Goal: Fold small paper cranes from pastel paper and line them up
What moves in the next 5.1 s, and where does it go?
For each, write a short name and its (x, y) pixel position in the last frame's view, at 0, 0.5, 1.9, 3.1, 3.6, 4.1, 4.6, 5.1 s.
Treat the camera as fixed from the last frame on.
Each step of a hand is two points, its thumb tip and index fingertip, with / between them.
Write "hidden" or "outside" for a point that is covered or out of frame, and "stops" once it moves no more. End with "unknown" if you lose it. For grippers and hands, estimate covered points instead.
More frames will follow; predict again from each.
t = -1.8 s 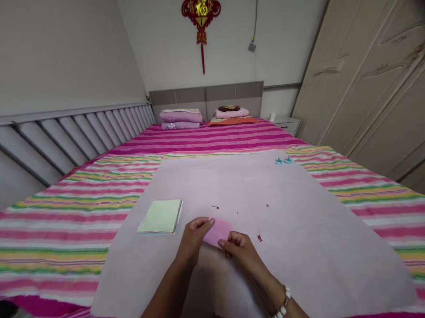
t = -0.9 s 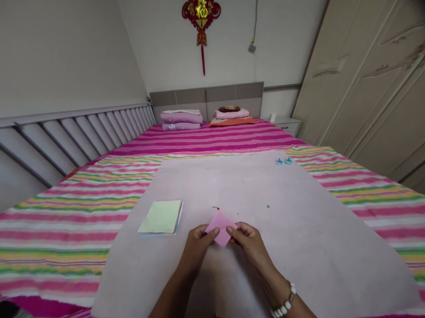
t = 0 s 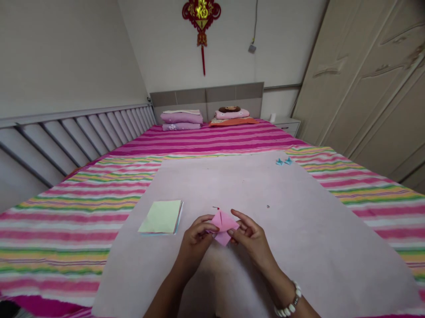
pink origami paper: (222, 226) (222, 230) (221, 228) (221, 229) (222, 237) (218, 231) (218, 235) (221, 241)
left hand: (216, 232)/(218, 232) (220, 234)/(220, 220) (224, 233)/(218, 217) (220, 238)/(221, 246) (220, 251)/(225, 257) (222, 233)/(225, 232) (220, 234)/(223, 235) (217, 234)/(220, 236)
right hand: (229, 228)/(230, 210) (228, 230)/(227, 221) (223, 230)/(225, 235) (240, 229)/(225, 214) (227, 233)/(229, 238) (224, 230)/(227, 236) (224, 234)/(224, 233) (230, 236)/(229, 235)

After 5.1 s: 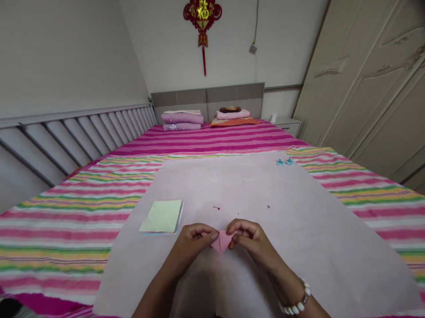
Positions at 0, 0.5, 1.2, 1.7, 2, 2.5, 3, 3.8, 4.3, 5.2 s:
pink origami paper: (222, 240) (224, 239) (219, 235) (218, 226) (225, 236) (229, 244) (223, 223) (217, 229) (219, 226) (223, 227)
left hand: (218, 233)/(220, 236) (225, 238)/(222, 229) (209, 222)/(206, 233) (222, 229)/(222, 238) (222, 238)/(222, 248) (225, 245)/(224, 253) (223, 230)/(227, 223) (223, 229)/(222, 220) (223, 228)/(223, 215) (224, 230)/(228, 219)
right hand: (230, 236)/(229, 234) (223, 232)/(227, 237) (229, 229)/(234, 233) (231, 224)/(233, 229) (232, 221)/(229, 229) (226, 233)/(225, 232) (225, 230)/(224, 232) (224, 230)/(217, 231) (226, 231)/(219, 228) (229, 228)/(221, 223)

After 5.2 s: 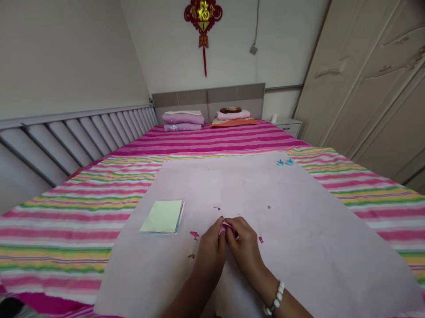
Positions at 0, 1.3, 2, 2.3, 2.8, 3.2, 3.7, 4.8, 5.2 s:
left hand: (225, 230)/(229, 219) (225, 227)/(227, 229) (217, 219)/(215, 236) (220, 230)/(215, 221) (220, 233)/(216, 227) (220, 232)/(219, 229) (225, 236)/(223, 231) (226, 233)/(217, 216) (224, 231)/(222, 242)
right hand: (230, 228)/(221, 223) (222, 235)/(227, 242) (218, 240)/(224, 254) (222, 233)/(229, 248) (222, 233)/(227, 249) (226, 233)/(225, 218) (227, 233)/(226, 222) (226, 231)/(227, 233) (226, 231)/(233, 237)

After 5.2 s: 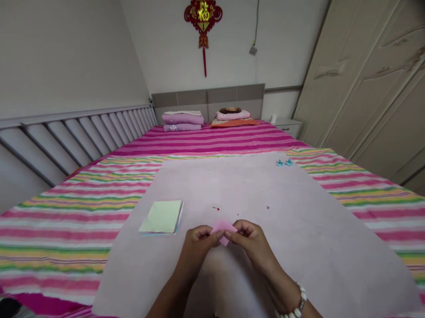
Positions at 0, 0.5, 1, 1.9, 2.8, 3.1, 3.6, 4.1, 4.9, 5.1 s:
left hand: (223, 231)/(221, 242) (218, 228)/(218, 226) (221, 227)/(221, 226) (218, 229)/(224, 221) (217, 234)/(224, 231) (223, 233)/(224, 230) (226, 234)/(222, 238) (222, 231)/(222, 225) (221, 235)/(225, 230) (222, 232)/(224, 229)
right hand: (225, 231)/(232, 237) (231, 225)/(237, 231) (227, 237)/(229, 229) (228, 231)/(230, 234) (229, 234)/(228, 231) (229, 233)/(225, 229) (224, 234)/(229, 239) (231, 227)/(227, 226) (230, 227)/(227, 231) (225, 233)/(223, 230)

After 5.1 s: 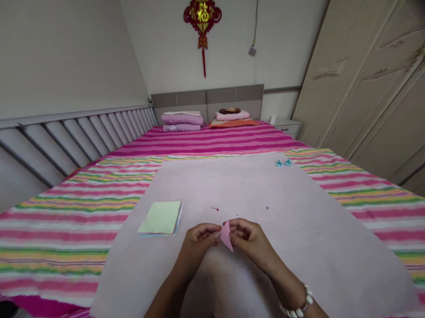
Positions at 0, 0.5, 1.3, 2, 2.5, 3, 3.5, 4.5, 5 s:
pink origami paper: (226, 236) (225, 234) (224, 229) (224, 236) (224, 234) (223, 232) (222, 228) (223, 237) (224, 236)
left hand: (221, 233)/(222, 230) (227, 235)/(231, 227) (221, 234)/(226, 232) (223, 230)/(224, 232) (222, 226)/(222, 237) (221, 225)/(221, 235) (221, 232)/(216, 223) (226, 236)/(222, 236) (221, 233)/(223, 233)
right hand: (224, 235)/(222, 231) (225, 229)/(221, 231) (227, 226)/(221, 228) (220, 239)/(221, 237) (217, 237)/(220, 249) (219, 235)/(223, 248) (222, 234)/(228, 233) (223, 238)/(224, 233) (227, 235)/(227, 234)

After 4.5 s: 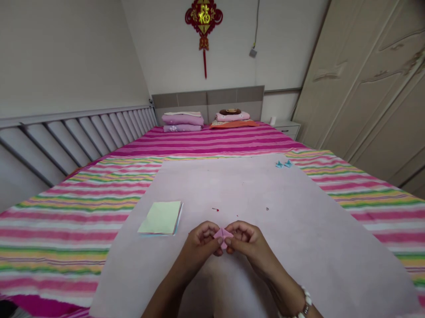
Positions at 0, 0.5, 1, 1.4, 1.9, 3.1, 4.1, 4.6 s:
pink origami paper: (223, 237) (224, 236) (225, 232) (223, 228) (224, 231) (221, 227) (223, 234) (224, 239)
left hand: (227, 237)/(223, 236) (222, 233)/(224, 233) (226, 234)/(222, 234) (225, 235)/(217, 221) (222, 231)/(220, 242) (220, 227)/(221, 225) (225, 233)/(226, 233) (221, 236)/(221, 235)
right hand: (224, 239)/(225, 233) (227, 235)/(227, 234) (229, 237)/(229, 235) (224, 235)/(225, 234) (224, 231)/(226, 237) (225, 236)/(228, 216) (226, 234)/(224, 232) (228, 237)/(228, 236)

